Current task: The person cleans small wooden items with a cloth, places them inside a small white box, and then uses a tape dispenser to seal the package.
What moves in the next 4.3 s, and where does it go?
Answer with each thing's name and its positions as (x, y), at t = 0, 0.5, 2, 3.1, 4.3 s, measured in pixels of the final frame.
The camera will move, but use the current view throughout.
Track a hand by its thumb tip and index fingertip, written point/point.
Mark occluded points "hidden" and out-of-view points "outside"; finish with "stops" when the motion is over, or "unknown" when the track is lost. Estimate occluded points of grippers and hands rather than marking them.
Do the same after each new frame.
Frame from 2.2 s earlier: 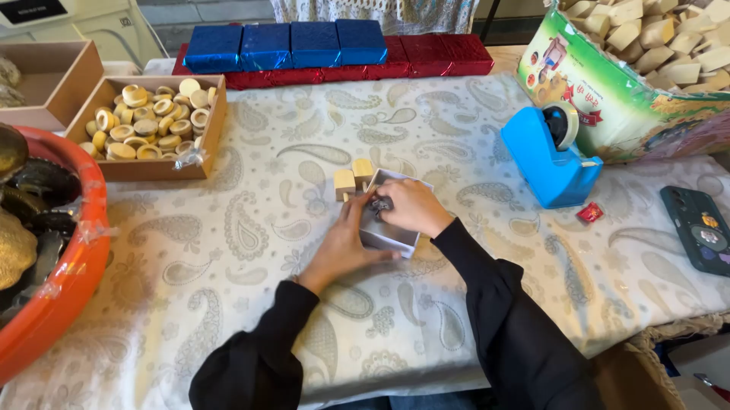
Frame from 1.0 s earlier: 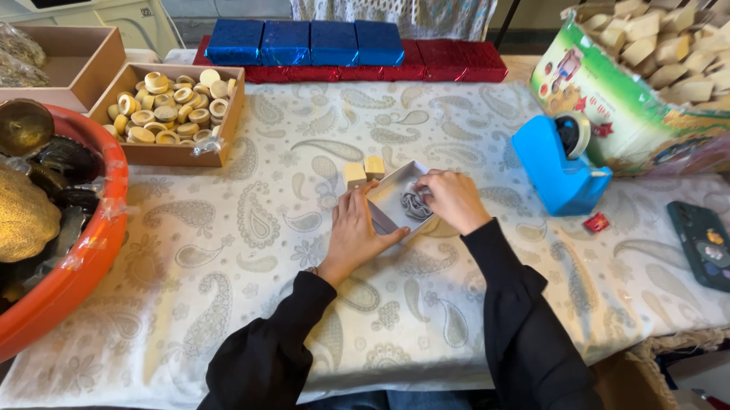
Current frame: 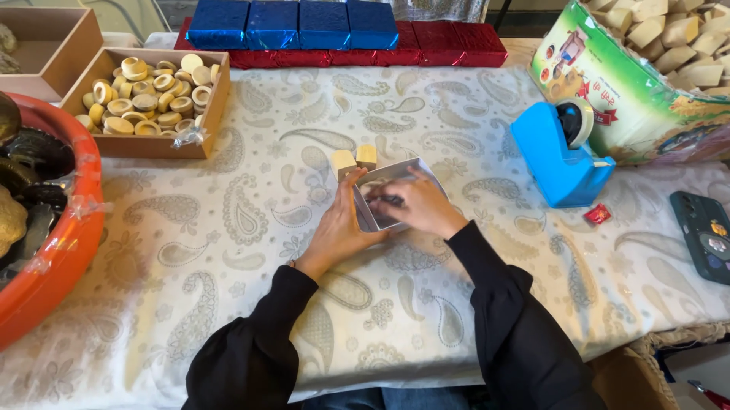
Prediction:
crumpled grey patterned cloth: (386, 200) (395, 193) (400, 193) (406, 193) (394, 201)
right hand: (379, 206)/(377, 196) (408, 195)/(396, 190) (408, 186)/(402, 182) (409, 192)/(401, 183) (387, 207)/(395, 190)

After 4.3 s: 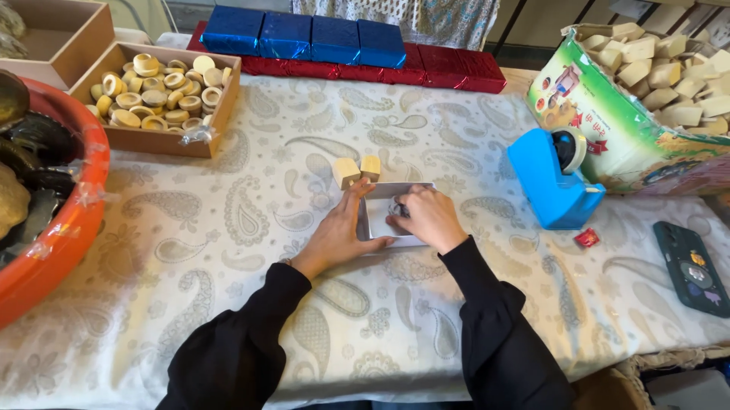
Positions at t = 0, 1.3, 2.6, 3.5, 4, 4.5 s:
crumpled grey patterned cloth: (399, 214) (405, 214) (408, 215) (405, 214) (392, 204) (416, 214)
left hand: (390, 243)/(367, 181) (390, 249)/(367, 185) (349, 209)/(341, 189) (293, 183)/(265, 145) (397, 250)/(370, 176) (391, 251)/(367, 177)
right hand: (393, 219)/(401, 204) (413, 223)/(402, 221) (414, 224)/(406, 222) (411, 222)/(401, 218) (396, 209)/(390, 199) (425, 219)/(418, 222)

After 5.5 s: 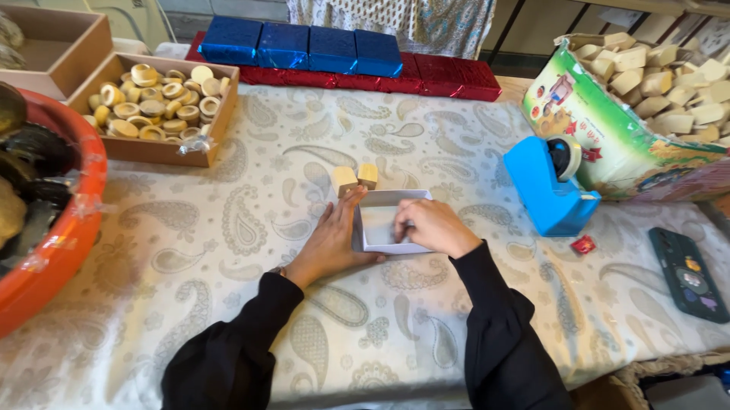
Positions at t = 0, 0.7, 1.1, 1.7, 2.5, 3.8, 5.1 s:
crumpled grey patterned cloth: (403, 230) (387, 215) (403, 224) (394, 217) (379, 228) (378, 214) (393, 216)
right hand: (407, 235)/(398, 238) (395, 219)/(384, 211) (400, 233)/(400, 227) (392, 214)/(393, 210) (385, 237)/(373, 233) (388, 218)/(379, 210) (388, 221)/(391, 211)

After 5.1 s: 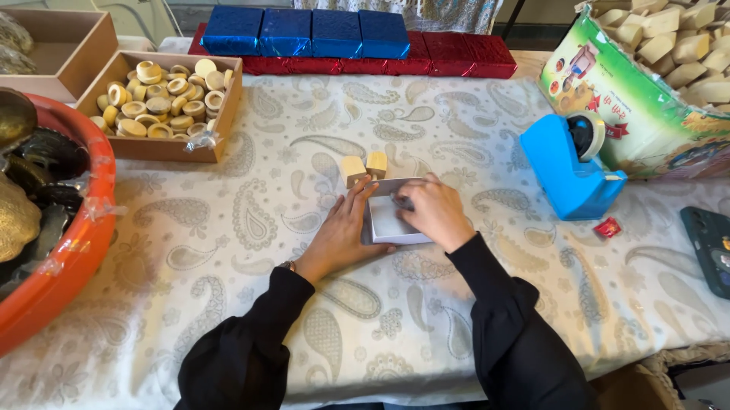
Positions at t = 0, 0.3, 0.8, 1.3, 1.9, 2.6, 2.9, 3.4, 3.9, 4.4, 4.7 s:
crumpled grey patterned cloth: (403, 205) (396, 201) (389, 225) (384, 222) (382, 212) (385, 224) (391, 201) (383, 209) stops
right hand: (398, 211)/(400, 201) (403, 205)/(393, 194) (394, 228)/(386, 230) (396, 217)/(379, 218) (381, 213)/(379, 200) (396, 230)/(382, 230) (410, 206)/(394, 202) (383, 212)/(383, 208) stops

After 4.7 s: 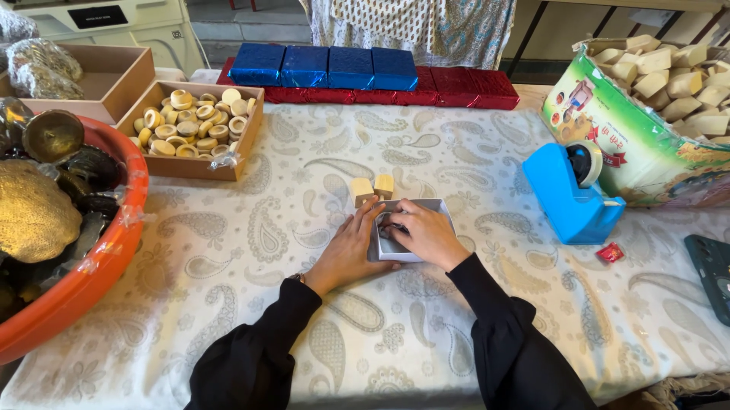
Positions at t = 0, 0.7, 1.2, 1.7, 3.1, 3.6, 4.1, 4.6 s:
crumpled grey patterned cloth: (390, 225) (418, 218) (403, 238) (393, 231) (395, 231) (417, 236) (425, 226) (394, 232)
right hand: (389, 232)/(388, 226) (431, 220)/(419, 215) (415, 244)/(410, 250) (403, 232)/(389, 223) (394, 242)/(383, 230) (417, 243)/(409, 235) (432, 219)/(427, 212) (393, 239)/(392, 232)

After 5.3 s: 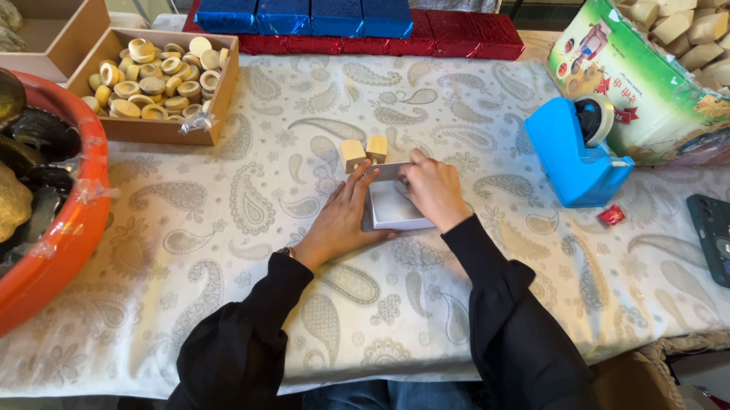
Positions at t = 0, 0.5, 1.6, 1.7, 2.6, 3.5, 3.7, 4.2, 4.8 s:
crumpled grey patterned cloth: (405, 183) (389, 209) (386, 200) (388, 205) (392, 204) (407, 189) (386, 193) (401, 210) (381, 189)
right hand: (410, 183)/(401, 181) (389, 218)/(385, 210) (389, 205)/(386, 201) (393, 212)/(391, 213) (391, 215)/(382, 209) (405, 197)/(401, 191) (387, 200)/(383, 193) (408, 219)/(400, 218) (380, 196)/(376, 190)

